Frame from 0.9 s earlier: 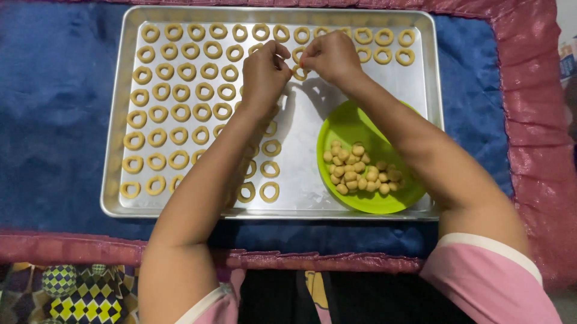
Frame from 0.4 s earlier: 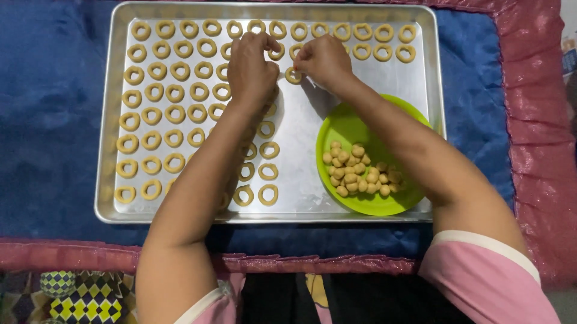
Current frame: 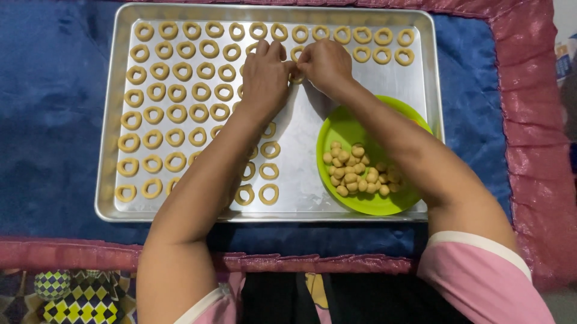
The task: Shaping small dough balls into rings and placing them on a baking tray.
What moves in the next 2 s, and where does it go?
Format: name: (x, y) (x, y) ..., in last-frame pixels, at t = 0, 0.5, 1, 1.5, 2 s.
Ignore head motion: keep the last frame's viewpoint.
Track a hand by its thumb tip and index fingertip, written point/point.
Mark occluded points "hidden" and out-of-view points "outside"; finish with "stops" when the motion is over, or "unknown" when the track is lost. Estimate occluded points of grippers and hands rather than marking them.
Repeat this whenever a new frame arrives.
left hand: (293, 69)/(294, 71) (279, 65)/(291, 51) (300, 107)/(308, 91) (267, 115)/(332, 85) (267, 116)/(339, 94)
right hand: (305, 67)/(305, 69) (340, 125)/(339, 123) (340, 160)/(341, 150) (307, 216)/(309, 152) (305, 219)/(304, 161)

